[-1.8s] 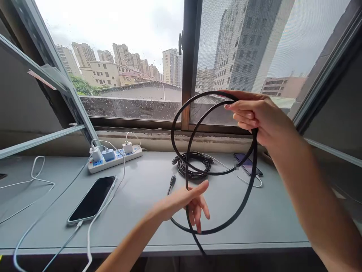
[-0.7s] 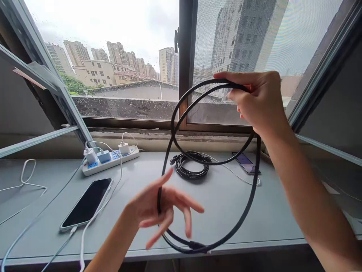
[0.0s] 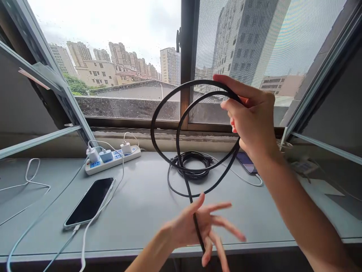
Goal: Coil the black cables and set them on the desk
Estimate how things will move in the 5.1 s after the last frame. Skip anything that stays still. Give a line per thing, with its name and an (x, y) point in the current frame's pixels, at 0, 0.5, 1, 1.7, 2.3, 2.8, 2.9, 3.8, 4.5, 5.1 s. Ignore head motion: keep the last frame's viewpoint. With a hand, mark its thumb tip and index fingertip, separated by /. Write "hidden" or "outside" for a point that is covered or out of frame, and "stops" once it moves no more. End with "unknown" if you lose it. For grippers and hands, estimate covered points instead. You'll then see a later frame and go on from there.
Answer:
thick black cable: (197, 140) (207, 156) (209, 158) (210, 140) (209, 136) (203, 130) (199, 131) (211, 150) (235, 138) (216, 121)
left hand: (206, 187)/(240, 207) (191, 152)/(190, 144) (201, 147)/(210, 148) (200, 136)/(191, 153) (196, 141)/(183, 162) (185, 118)/(176, 137) (179, 117)/(172, 136) (202, 141)/(190, 163) (224, 154)/(235, 190) (199, 125)/(210, 132)
right hand: (224, 106)/(215, 77) (224, 147)/(223, 136) (211, 151)/(210, 134) (214, 122)/(213, 111) (217, 120)/(216, 110) (215, 123)/(218, 112) (210, 125)/(215, 112) (211, 129)/(212, 119) (244, 112)/(246, 105) (231, 116)/(234, 104)

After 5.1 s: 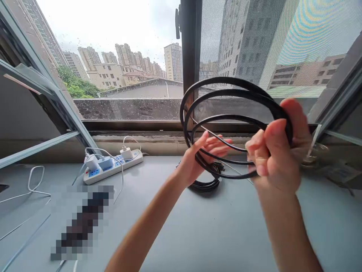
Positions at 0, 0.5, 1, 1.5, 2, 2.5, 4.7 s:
thick black cable: (235, 127) (193, 156) (195, 151) (209, 148) (196, 133) (195, 129) (191, 155)
left hand: (208, 131)/(224, 139) (180, 143)/(191, 138) (198, 146)/(177, 158) (202, 134)/(175, 153) (169, 105)/(157, 146) (158, 106)/(155, 148) (167, 138)/(162, 156)
right hand: (270, 123)/(275, 99) (197, 142)/(192, 138) (200, 139)/(202, 140) (218, 131)/(217, 146) (213, 134)/(211, 121) (203, 145)/(206, 135) (198, 153)/(222, 168)

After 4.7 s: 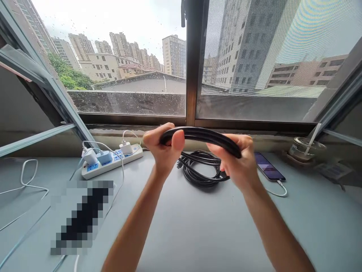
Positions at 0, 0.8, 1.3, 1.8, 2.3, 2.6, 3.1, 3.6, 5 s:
thick black cable: (201, 147) (209, 139) (209, 136) (208, 136) (218, 155) (205, 160) (211, 163) (204, 168) (205, 167)
left hand: (179, 128)/(168, 148) (183, 97)/(167, 142) (199, 117)/(171, 146) (193, 121)/(168, 151) (205, 114)/(180, 149) (204, 122)/(181, 148) (209, 148)/(202, 149) (197, 155)/(195, 154) (188, 159)/(193, 154)
right hand: (207, 145)/(232, 161) (216, 136)/(232, 152) (215, 139)/(227, 154) (225, 128)/(232, 156) (212, 143)/(227, 124) (214, 138)/(204, 127) (207, 141)/(201, 134) (218, 162)/(209, 154) (211, 162)/(214, 159)

